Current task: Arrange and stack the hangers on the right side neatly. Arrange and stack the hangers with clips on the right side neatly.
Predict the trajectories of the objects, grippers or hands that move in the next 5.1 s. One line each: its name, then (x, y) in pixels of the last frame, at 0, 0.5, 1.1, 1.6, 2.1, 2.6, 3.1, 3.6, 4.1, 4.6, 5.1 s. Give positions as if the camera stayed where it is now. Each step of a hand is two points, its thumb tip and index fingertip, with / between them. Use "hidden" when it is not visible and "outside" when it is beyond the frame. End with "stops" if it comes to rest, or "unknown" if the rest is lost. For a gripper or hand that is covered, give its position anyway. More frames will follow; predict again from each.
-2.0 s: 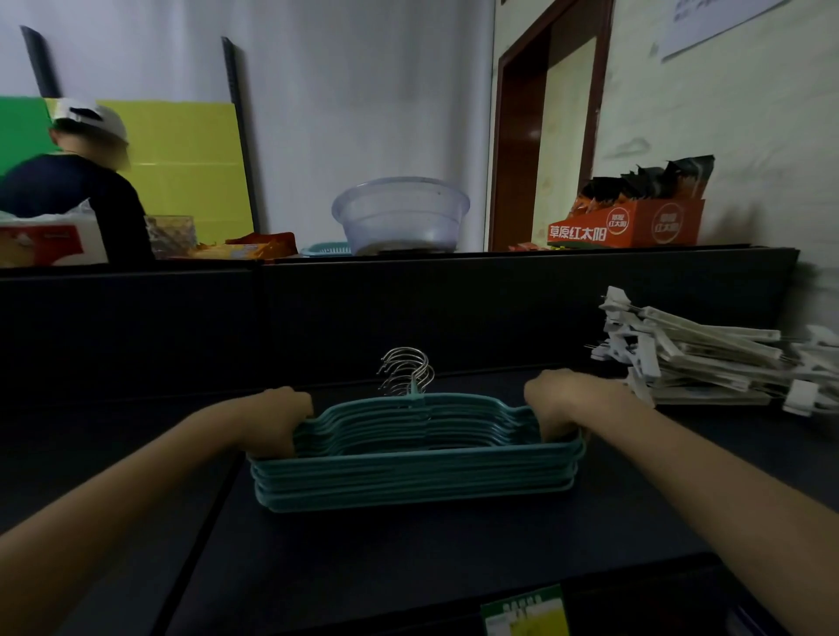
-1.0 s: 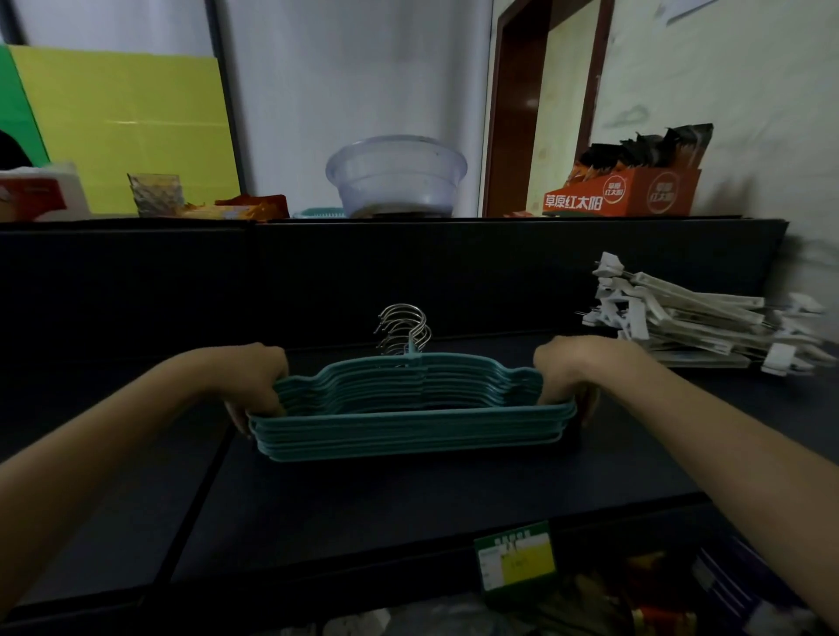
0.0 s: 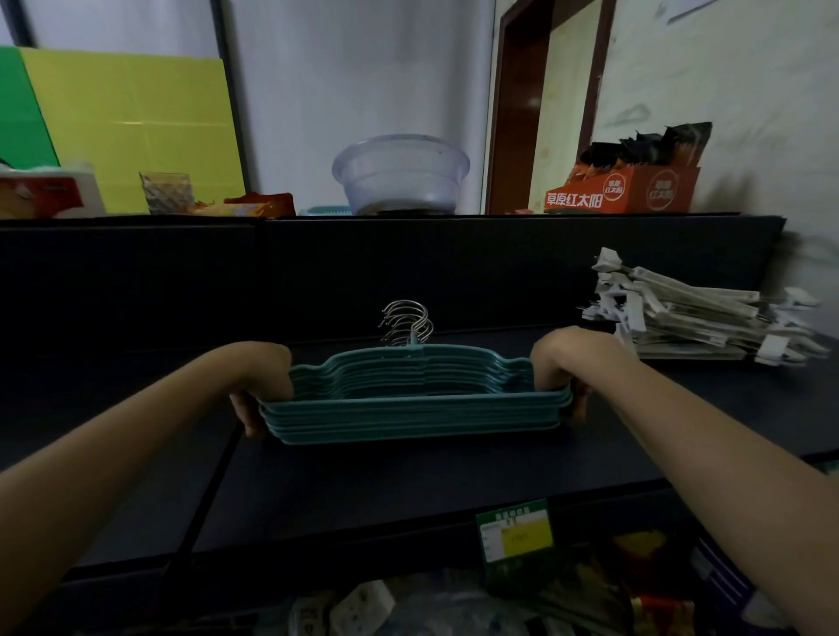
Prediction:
stack of teal hangers: (416, 393) (416, 394) (417, 397) (416, 397) (418, 397) (418, 397) (392, 396) (383, 400) stops
left hand: (277, 407)/(269, 417) (286, 399)/(281, 403) (315, 399)/(322, 392) (279, 317)/(326, 356) (274, 341)/(329, 362) (268, 354)/(317, 366) (248, 365)/(280, 371) (297, 305)/(318, 303) (612, 266)/(602, 279) (694, 267)/(687, 263) (600, 270)/(573, 288)
right hand: (544, 392)/(548, 378) (541, 390)/(545, 384) (515, 393)/(513, 385) (548, 304)/(510, 337) (565, 316)/(499, 343) (567, 340)/(513, 368) (532, 335)/(492, 365) (535, 338)/(507, 348) (743, 266)/(727, 265) (706, 290)/(697, 301) (710, 294)/(690, 296)

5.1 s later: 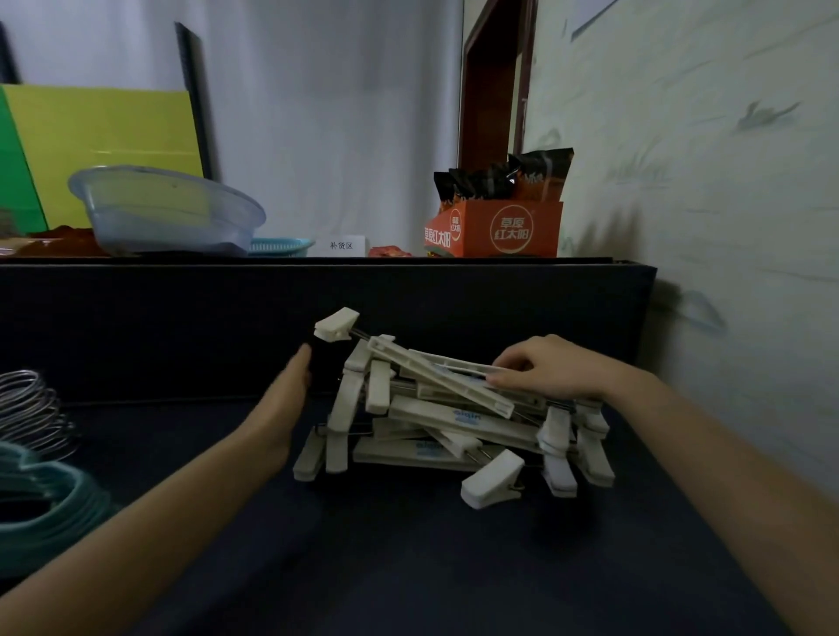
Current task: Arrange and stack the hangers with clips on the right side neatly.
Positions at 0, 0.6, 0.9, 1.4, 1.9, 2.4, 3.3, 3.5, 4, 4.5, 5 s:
white clip hanger: (442, 376) (442, 376) (442, 376) (635, 396) (641, 398) (629, 388) (349, 414) (353, 421) stops
white clip hanger: (475, 368) (578, 375) (628, 375) (629, 345) (667, 352) (665, 288) (424, 306) (397, 344) (340, 450) (345, 456) (349, 450)
left hand: (314, 342)/(317, 358) (449, 374)/(481, 394) (501, 373)/(525, 391) (604, 363)/(588, 344) (604, 393)/(618, 365) (606, 385)/(605, 362) (337, 421)/(337, 406) (343, 426)/(347, 402) (247, 524)/(289, 511) (263, 479)/(284, 446) (354, 420)/(364, 404)
right hand: (482, 376)/(483, 374) (588, 380)/(576, 378) (642, 381)/(622, 377) (657, 353)/(640, 348) (695, 362)/(680, 355) (695, 313)/(676, 302) (454, 324)/(443, 305) (424, 357)/(413, 337) (365, 458)/(354, 425) (368, 459)/(359, 425) (507, 384)/(487, 368)

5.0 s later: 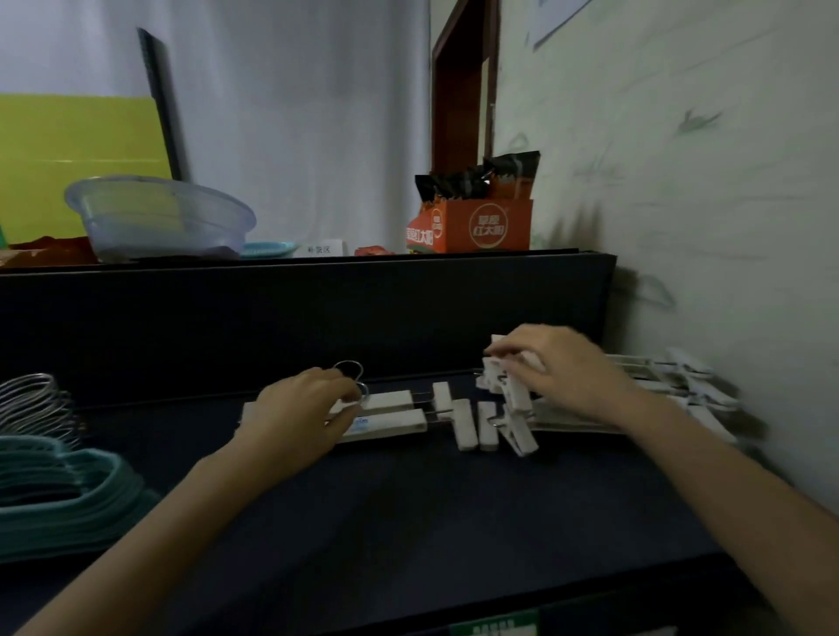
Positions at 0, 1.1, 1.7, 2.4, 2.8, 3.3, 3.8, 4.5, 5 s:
white clip hanger: hidden (572, 372) (570, 332) (392, 376) (362, 488) (375, 447) (374, 437) stops
white clip hanger: hidden (647, 288) (668, 270) (530, 277) (441, 325) (408, 387) (361, 493) (353, 507) (356, 481)
left hand: (365, 396)/(371, 383) (571, 348)/(553, 353) (580, 330)/(563, 316) (396, 405)/(391, 375) (311, 530)/(332, 479) (324, 469)/(328, 433) (219, 577)/(247, 553) (202, 580)/(228, 484) (236, 533)/(237, 443)
right hand: (497, 356)/(478, 345) (676, 294)/(679, 285) (696, 286)/(695, 278) (562, 296)/(557, 277) (470, 346)/(465, 322) (433, 404)/(433, 385) (386, 497)/(385, 462) (459, 521)/(443, 441) (452, 484)/(439, 426)

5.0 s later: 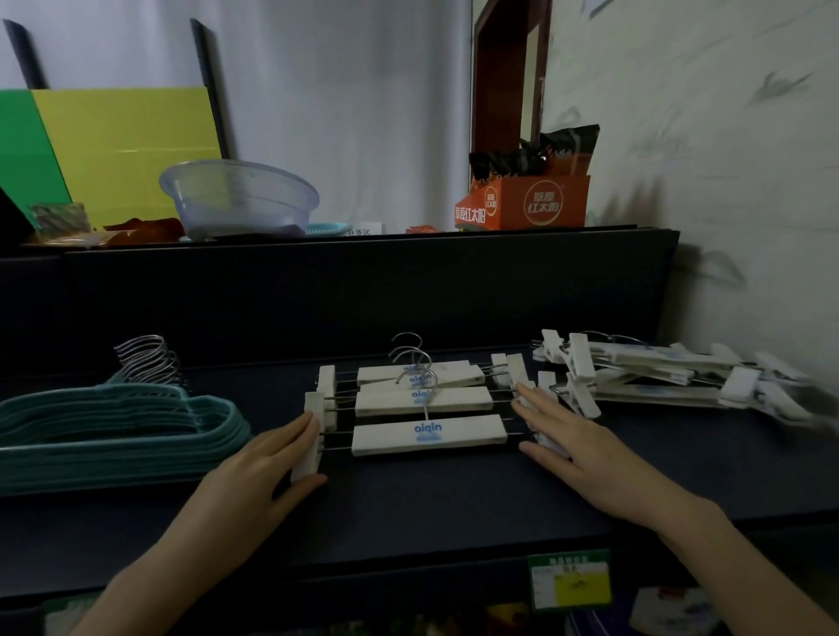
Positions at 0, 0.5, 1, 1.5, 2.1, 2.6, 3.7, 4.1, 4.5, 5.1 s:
white clip hanger: hidden hidden hidden (634, 350) (637, 347) (547, 286) (420, 473) (409, 464) stops
white clip hanger: (662, 358) (662, 358) (662, 358) (703, 317) (734, 267) (703, 234) (520, 359) (455, 491) (433, 520) (446, 488)
left hand: (331, 471)/(326, 395) (339, 453)/(329, 387) (511, 358)/(502, 346) (551, 285)/(569, 295) (607, 346)/(595, 346) (506, 302)/(496, 283) (377, 487)/(380, 442) (288, 468)/(310, 428) (307, 599)/(305, 459) (311, 535)/(324, 434)
right hand: (517, 442)/(501, 390) (511, 435)/(494, 385) (689, 336)/(673, 322) (723, 333)/(714, 325) (747, 283)/(742, 274) (732, 263)/(709, 243) (553, 391)/(547, 360) (489, 520)/(484, 467) (466, 551)/(460, 490) (494, 506)/(482, 462)

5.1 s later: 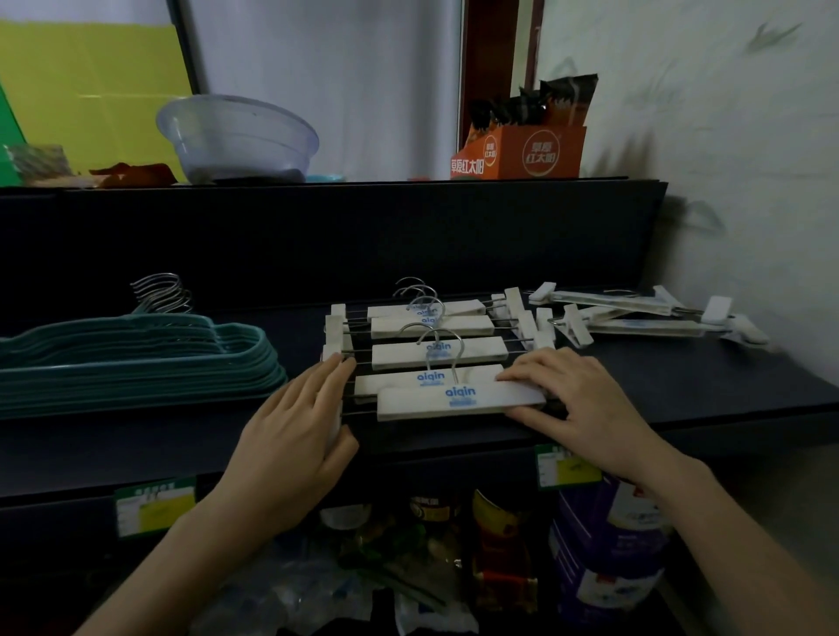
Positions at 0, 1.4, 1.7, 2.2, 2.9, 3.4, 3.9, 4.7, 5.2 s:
white clip hanger: (460, 399) (445, 415) stops
white clip hanger: (613, 302) (613, 302) (613, 302) (613, 302) (613, 302) (613, 302) (636, 275) (601, 293) (665, 280)
white clip hanger: (608, 310) (608, 310) (608, 310) (608, 310) (608, 310) (608, 310) (626, 303) (677, 324) (668, 289)
left hand: (352, 426)/(352, 351) (352, 300)/(339, 294) (342, 294)/(318, 311) (338, 296)/(334, 316) (372, 311)/(381, 310) (543, 268)/(540, 274) (608, 314)/(579, 322) (655, 334)/(632, 334) (641, 300)/(627, 289)
right hand: (506, 405)/(492, 376) (512, 296)/(497, 283) (486, 290)/(491, 272) (486, 294)/(490, 286) (536, 294)/(518, 291) (634, 294)/(633, 292) (645, 281)/(650, 284) (615, 298)/(600, 289) (706, 219)/(694, 218)

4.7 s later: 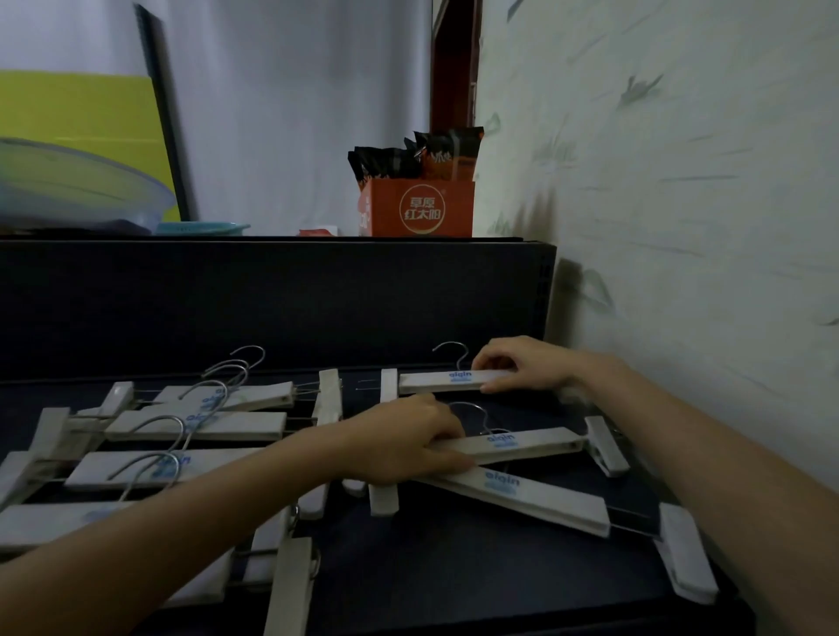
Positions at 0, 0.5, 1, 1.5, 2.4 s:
white clip hanger: (501, 445) (497, 393) (493, 368) (485, 404) (471, 411)
white clip hanger: (505, 489) (505, 489) (497, 472) (550, 505) (480, 444)
left hand: (475, 457)/(465, 447) (466, 404)/(466, 384) (465, 376)/(466, 359) (456, 413)/(459, 399) (400, 354)/(410, 353)
right hand: (479, 387)/(470, 371) (547, 302)/(534, 300) (508, 498)/(504, 456) (597, 552)/(556, 501) (503, 459)/(487, 422)

